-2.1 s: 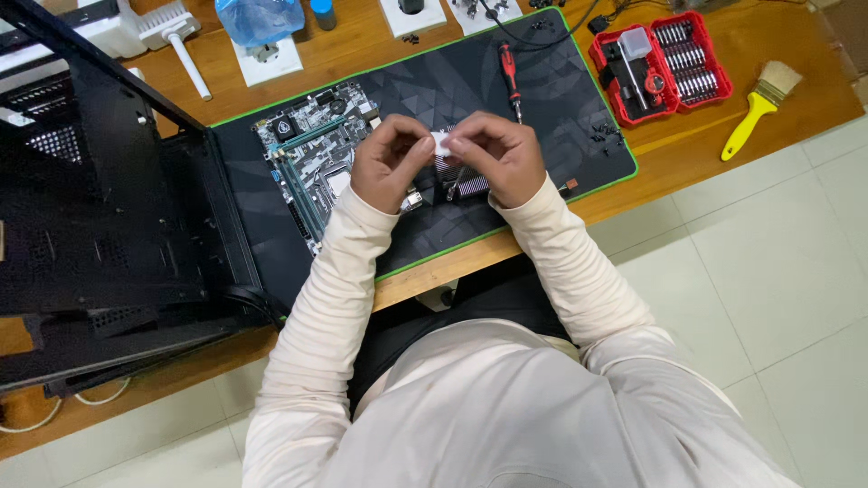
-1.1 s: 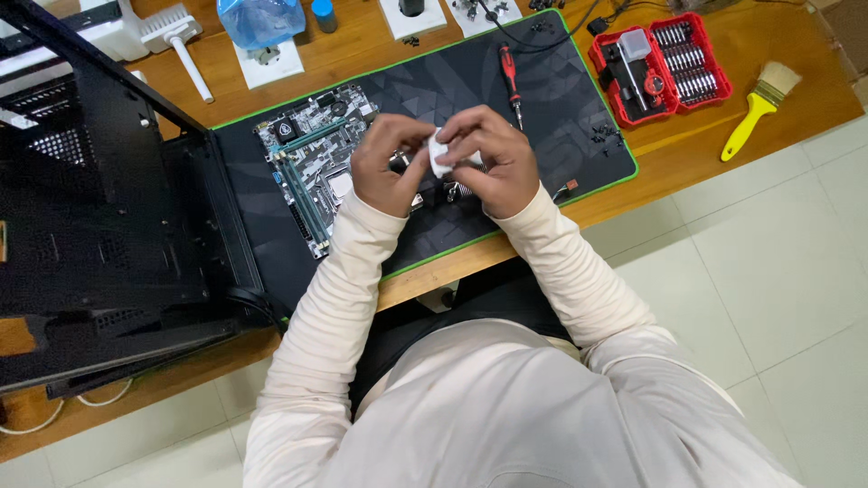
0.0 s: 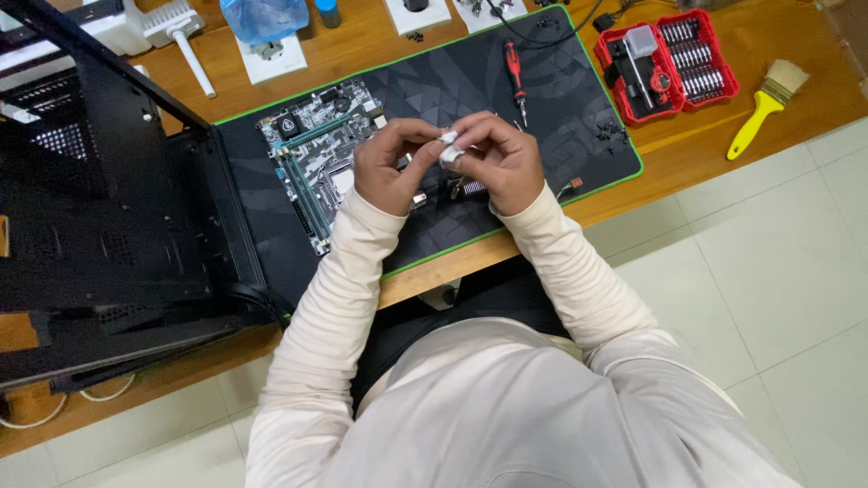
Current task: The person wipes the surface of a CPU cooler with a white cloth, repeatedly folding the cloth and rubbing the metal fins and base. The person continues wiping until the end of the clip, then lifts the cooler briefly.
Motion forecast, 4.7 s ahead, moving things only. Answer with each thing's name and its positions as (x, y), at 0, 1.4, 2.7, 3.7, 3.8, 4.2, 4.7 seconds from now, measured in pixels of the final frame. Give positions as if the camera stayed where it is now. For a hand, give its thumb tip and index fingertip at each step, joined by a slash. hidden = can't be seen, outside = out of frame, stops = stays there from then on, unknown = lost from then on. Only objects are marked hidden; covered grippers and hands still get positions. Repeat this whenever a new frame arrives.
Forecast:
white cloth: (449, 146) (499, 138) (461, 141) (472, 139) (469, 137) (460, 136) (460, 140)
left hand: (441, 143)/(434, 130) (462, 158)/(449, 133) (477, 192)/(454, 124) stops
right hand: (442, 160)/(452, 148) (489, 144)/(494, 132) (482, 145)/(474, 150) (476, 144)/(478, 130) (474, 142)/(472, 134) (467, 141)/(474, 136) (468, 149)/(473, 145)

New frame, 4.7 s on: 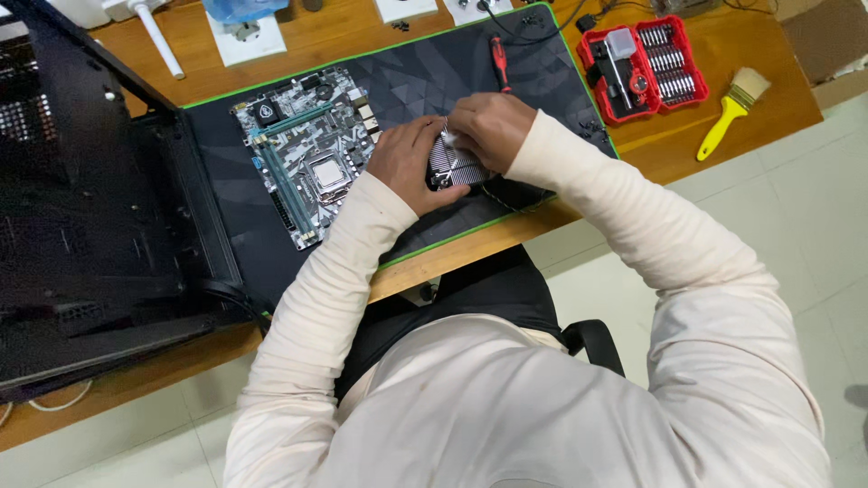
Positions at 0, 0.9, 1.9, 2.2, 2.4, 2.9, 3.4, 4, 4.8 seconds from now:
white cloth: (449, 137) (465, 142) (474, 138) (475, 142) (468, 130) (455, 134) (461, 132) (459, 139) (524, 77)
right hand: (457, 146)/(462, 142) (471, 150)/(469, 140) (477, 141)/(483, 143) (474, 142)/(483, 139) (471, 129)/(469, 127) (465, 132)/(464, 133) (461, 137)/(471, 134) (461, 149)/(467, 145) (524, 83)/(516, 88)

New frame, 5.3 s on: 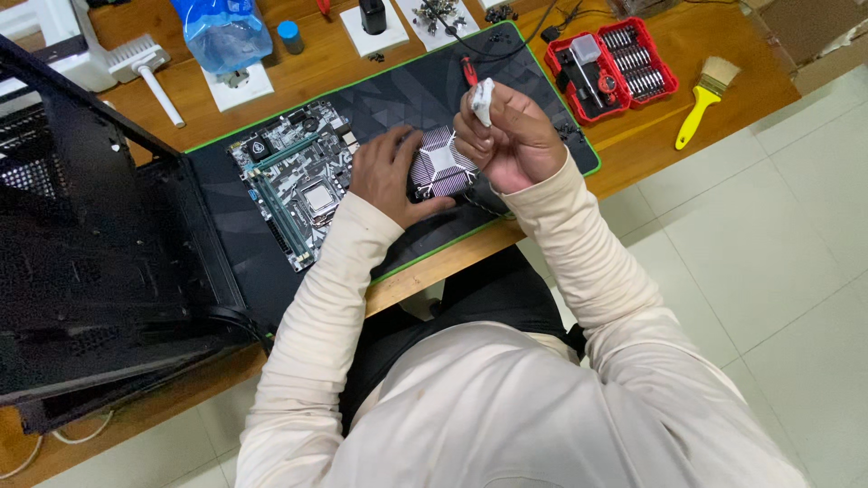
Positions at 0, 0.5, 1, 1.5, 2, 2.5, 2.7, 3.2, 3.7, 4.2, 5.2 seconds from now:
white cloth: (481, 102) (465, 162) (465, 161) (462, 152) (441, 155) (438, 154) (445, 153) (442, 148) (436, 149) (438, 154) (457, 188)
left hand: (453, 205)/(423, 137) (470, 227)/(461, 180) (463, 221)/(454, 170) (430, 170)/(425, 138) (451, 193)/(409, 132) (454, 197)/(413, 129) (452, 196)/(413, 128) (455, 197)/(415, 130) (454, 197)/(414, 130) (454, 198)/(418, 133) (458, 207)/(427, 141)
right hand: (483, 108)/(482, 120) (462, 162)/(456, 166) (463, 159)/(459, 159) (456, 156)/(469, 148) (443, 155)/(449, 155) (444, 159)/(447, 163) (444, 164)/(449, 171) (445, 152)/(453, 160) (441, 157)/(450, 165) (439, 155)/(444, 162) (461, 198)/(458, 197)

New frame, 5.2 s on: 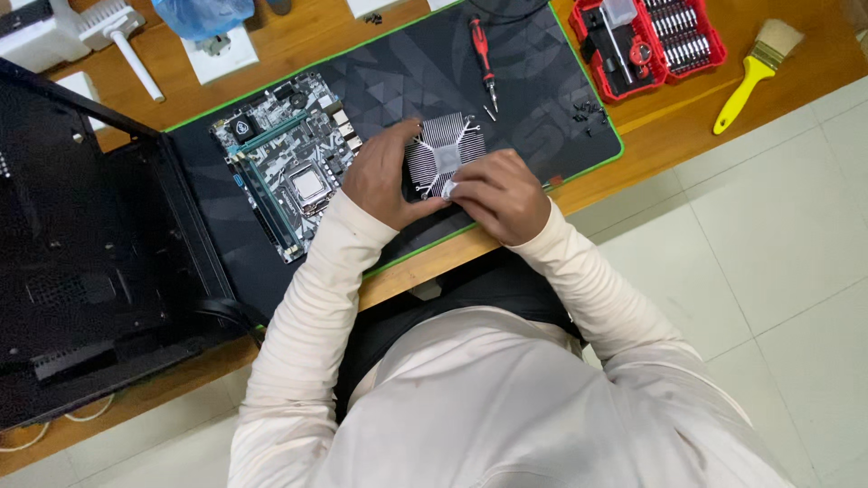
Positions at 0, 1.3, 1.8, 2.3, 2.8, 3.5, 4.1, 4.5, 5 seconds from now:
white cloth: (450, 187) (449, 157) (434, 122) (459, 141) (458, 147) (437, 158) (440, 159) hidden hidden
right hand: (455, 198)/(452, 196) (453, 153)/(453, 141) (433, 122)/(442, 118) (457, 141)/(464, 132) (453, 151)/(457, 137) (442, 155)/(446, 160) (446, 153)/(448, 164) (448, 166)/(452, 173) (446, 161)/(457, 166)

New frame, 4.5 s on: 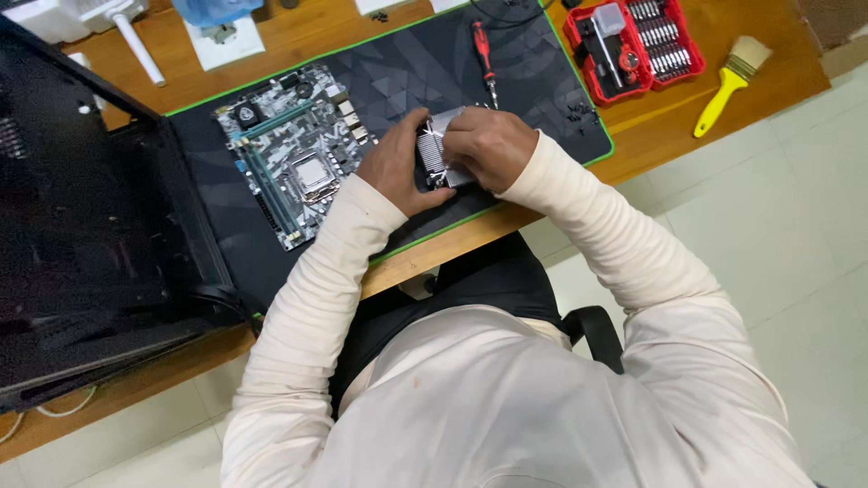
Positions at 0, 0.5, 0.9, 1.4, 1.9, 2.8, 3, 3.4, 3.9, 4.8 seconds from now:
white cloth: hidden hidden hidden (458, 119) (430, 129) (431, 132) (430, 133) (434, 129) (431, 134) (424, 139)
left hand: (453, 196)/(429, 110) (453, 194)/(428, 110) (453, 193)/(425, 111) (463, 169)/(427, 115) (421, 131)/(419, 122) (427, 136)/(428, 125) (438, 145)/(432, 126) (431, 136)/(428, 129) (416, 128)/(420, 143) (409, 126)/(416, 130)
right hand: (453, 152)/(458, 158) (453, 145)/(463, 151) (460, 139)/(460, 146) (449, 129)/(459, 113) (427, 139)/(435, 128) (431, 142)/(442, 108) (430, 141)/(441, 104) (431, 137)/(443, 102) (430, 136)/(440, 106) (432, 137)/(436, 106)

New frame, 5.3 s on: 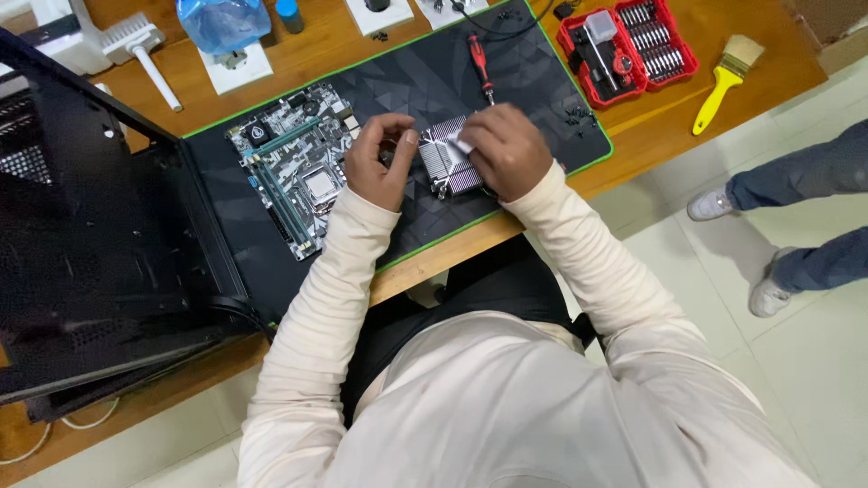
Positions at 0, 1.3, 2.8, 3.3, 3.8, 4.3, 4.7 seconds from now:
left hand: (409, 129)/(408, 119) (385, 121)/(395, 119) (392, 122)/(400, 121) (404, 126)/(412, 125) (399, 124)/(405, 123) stops
right hand: (467, 135)/(462, 131) (462, 151)/(463, 148) (453, 145)/(447, 140) (460, 141)/(455, 134) (461, 145)/(452, 143) (462, 142)/(456, 138) (451, 143)/(446, 139)

